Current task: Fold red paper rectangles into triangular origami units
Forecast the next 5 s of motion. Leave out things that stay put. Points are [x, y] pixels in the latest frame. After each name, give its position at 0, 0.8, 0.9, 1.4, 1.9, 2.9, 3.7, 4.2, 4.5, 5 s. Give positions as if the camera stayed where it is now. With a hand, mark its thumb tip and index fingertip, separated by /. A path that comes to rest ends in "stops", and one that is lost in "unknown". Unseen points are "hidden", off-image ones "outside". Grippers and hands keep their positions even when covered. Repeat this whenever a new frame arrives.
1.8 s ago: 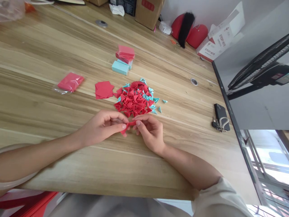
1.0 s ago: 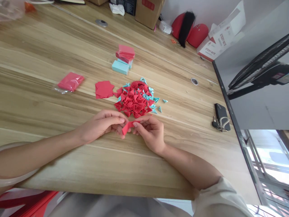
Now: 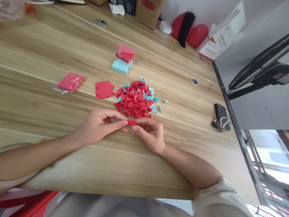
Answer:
left hand: [129, 124]/[129, 125] [127, 125]/[128, 128] [127, 125]/[128, 128] [128, 126]/[129, 130] [127, 126]/[128, 128] [126, 128]/[125, 131] [124, 127]/[124, 129] [124, 125]/[124, 128] stops

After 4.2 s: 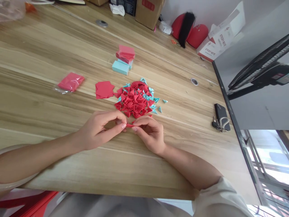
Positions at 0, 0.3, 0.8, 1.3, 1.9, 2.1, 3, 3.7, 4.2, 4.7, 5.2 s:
small folded red paper: [130, 125] [130, 125] [131, 126] [131, 124] [130, 125] [129, 124] [125, 127] [122, 129] [121, 130] [121, 129] [126, 130]
left hand: [124, 125]/[125, 128] [125, 125]/[126, 128] [126, 126]/[126, 128] [129, 123]/[129, 123] [129, 125]/[131, 123] [129, 124]/[131, 122] [126, 124]/[131, 130] [125, 125]/[128, 132] stops
right hand: [132, 128]/[133, 129] [132, 127]/[133, 128] [132, 127]/[133, 128] [133, 127]/[133, 129] [130, 129]/[132, 131] [130, 130]/[131, 131] [133, 127]/[132, 128] [132, 134]/[123, 130] [130, 135]/[122, 133] [133, 134]/[122, 134] [128, 132]/[127, 135]

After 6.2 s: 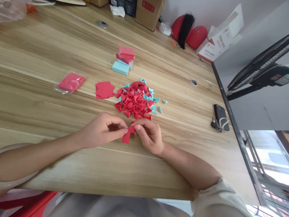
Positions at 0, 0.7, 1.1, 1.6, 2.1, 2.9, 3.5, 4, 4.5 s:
small folded red paper: [128, 133] [128, 126] stops
right hand: [134, 128]/[131, 129] [132, 134]/[129, 133] [127, 136]/[126, 135] [130, 128]/[131, 129] [129, 128]/[133, 128] [127, 130]/[133, 128] [130, 126]/[133, 127] [130, 126]/[134, 124] [130, 126]/[134, 124]

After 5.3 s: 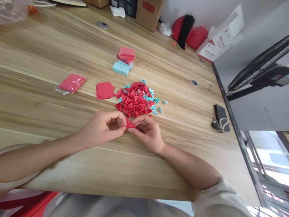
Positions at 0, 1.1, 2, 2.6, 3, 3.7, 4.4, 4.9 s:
left hand: [126, 129]/[123, 129] [124, 123]/[128, 128] [129, 125]/[127, 125] [129, 123]/[127, 122] [129, 123]/[127, 123] [129, 126]/[127, 127] [130, 125]/[127, 127] [129, 123]/[127, 125]
right hand: [127, 130]/[132, 125] [136, 121]/[133, 119] [130, 127]/[130, 131] [134, 124]/[131, 129] [131, 128]/[132, 128] [128, 131]/[131, 129] [129, 127]/[131, 127] [131, 126]/[134, 128]

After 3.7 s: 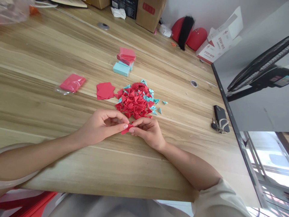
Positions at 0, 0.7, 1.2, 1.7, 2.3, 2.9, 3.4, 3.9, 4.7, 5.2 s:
right hand: [128, 132]/[131, 129] [130, 127]/[131, 127] [131, 126]/[134, 129] [131, 125]/[133, 128] [128, 128]/[130, 129] [127, 130]/[130, 130] [127, 131]/[130, 131] [130, 127]/[130, 130] stops

